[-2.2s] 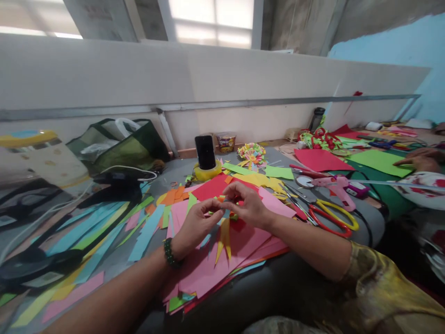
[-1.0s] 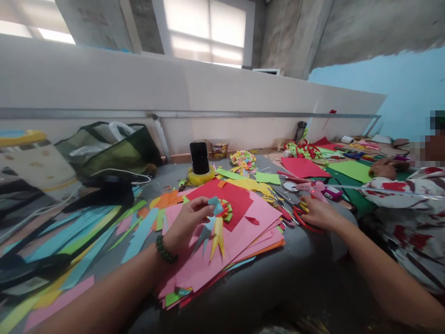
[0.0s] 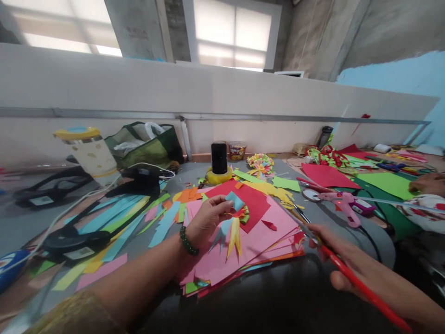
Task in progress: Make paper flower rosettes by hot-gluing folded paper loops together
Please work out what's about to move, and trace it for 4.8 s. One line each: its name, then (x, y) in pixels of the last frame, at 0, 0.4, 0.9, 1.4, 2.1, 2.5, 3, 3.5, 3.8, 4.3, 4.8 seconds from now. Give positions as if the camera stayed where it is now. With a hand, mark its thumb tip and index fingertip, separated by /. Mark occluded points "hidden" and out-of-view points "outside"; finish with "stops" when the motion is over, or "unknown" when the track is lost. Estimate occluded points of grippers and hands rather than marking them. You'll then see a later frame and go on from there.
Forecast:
scissors with red and yellow handles: (322, 237) (293, 253) (290, 251) (288, 250) (287, 248) (293, 252) (287, 249) (294, 247) (304, 256) (296, 255) (301, 251)
light blue folded paper ribbon: (233, 204) (236, 206) (238, 207) (237, 207) (237, 209) (238, 208) (244, 215) (240, 215) (242, 213) (246, 219) (244, 218)
left hand: (240, 204)/(230, 204) (243, 207)/(234, 207) (245, 210)/(236, 210) (245, 208)/(235, 210) (245, 210)/(238, 211) (245, 207)/(236, 210) (249, 212)/(241, 215) (250, 214)/(241, 213) (251, 215)/(241, 217) (253, 223)/(244, 222) (254, 219)/(243, 223)

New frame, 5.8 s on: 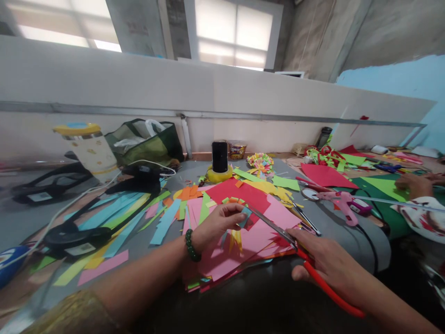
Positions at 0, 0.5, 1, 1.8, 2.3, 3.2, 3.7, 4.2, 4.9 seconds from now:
scissors with red and yellow handles: (299, 249) (297, 248) (296, 249) (324, 214) (314, 219) (321, 220) stops
pink hot glue gun: (343, 201) (343, 201) (343, 201) (343, 201) (343, 201) (354, 183) (360, 172) (295, 167) (275, 177)
light blue folded paper ribbon: (244, 216) (245, 217) (245, 218) (241, 214) (242, 212) (226, 226) (224, 230) (224, 225) hidden
left hand: (255, 215)/(247, 219) (256, 217)/(250, 220) (257, 219)/(248, 226) (254, 217)/(243, 218) (252, 212)/(242, 212) (231, 228)/(233, 227) (225, 233)/(225, 237) (225, 219)/(224, 216) (231, 216)/(230, 217)
right hand: (284, 273)/(277, 234) (279, 273)/(278, 231) (282, 271)/(276, 232) (321, 216)/(317, 209) (314, 216)/(311, 211) unknown

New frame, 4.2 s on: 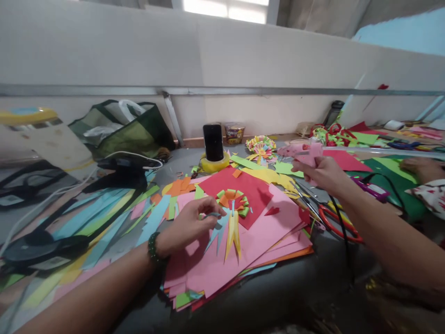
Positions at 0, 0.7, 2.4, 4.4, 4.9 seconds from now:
pink hot glue gun: (306, 153) (279, 166) (250, 187) (367, 161) (361, 176)
light blue folded paper ribbon: (220, 226) hidden (219, 235) (219, 235) (217, 224)
left hand: (219, 221)/(218, 217) (228, 212)/(227, 215) (227, 216)/(232, 217) (222, 211)/(232, 213) (227, 193)/(227, 205)
right hand: (284, 157)/(294, 171) (267, 170)/(261, 177) (243, 197)/(265, 200) (338, 166)/(363, 187) unknown

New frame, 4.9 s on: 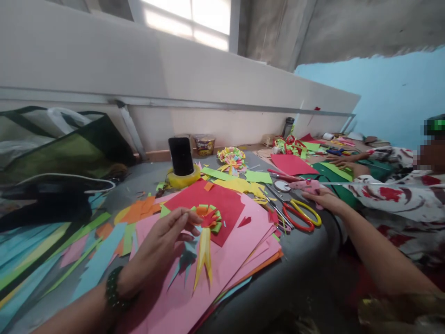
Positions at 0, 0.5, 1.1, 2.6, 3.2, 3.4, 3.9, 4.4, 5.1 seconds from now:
light blue folded paper ribbon: (188, 249) (194, 244) (185, 231) (208, 215) (207, 215) (208, 214) (207, 214) (207, 214) (208, 218)
left hand: (199, 211)/(200, 224) (187, 261)/(182, 250) (192, 229)/(173, 233) (201, 231)/(202, 229) (201, 231)/(203, 230) (201, 231)/(202, 230) (201, 231)/(202, 230) (201, 232)/(206, 223) (194, 238)/(208, 222)

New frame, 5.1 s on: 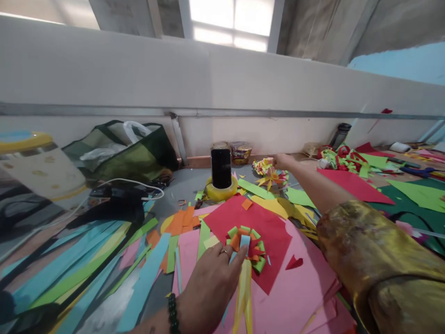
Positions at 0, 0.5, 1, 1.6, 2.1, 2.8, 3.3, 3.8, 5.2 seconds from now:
left hand: (231, 266)/(245, 248) (229, 268)/(246, 248) (230, 268)/(245, 248) (231, 266)/(246, 248) (230, 264)/(245, 249) (230, 265)/(246, 248) (230, 265)/(246, 245) (231, 264)/(246, 243) (241, 263)/(241, 253)
right hand: (269, 171)/(269, 166) (268, 166)/(268, 163) (273, 165)/(262, 158) (277, 165)/(269, 163) (281, 159)/(275, 155) (283, 156)/(276, 149) unknown

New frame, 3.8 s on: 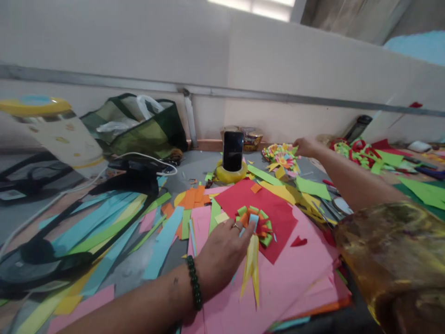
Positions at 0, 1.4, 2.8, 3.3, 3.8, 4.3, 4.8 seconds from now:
left hand: (239, 239)/(253, 223) (249, 239)/(247, 231) (247, 239)/(241, 237) stops
right hand: (292, 153)/(288, 149) (261, 226)/(251, 229) (261, 224)/(255, 229) (264, 217)/(255, 221) (263, 225)/(251, 228) (266, 205)/(257, 209) (261, 211)/(252, 209)

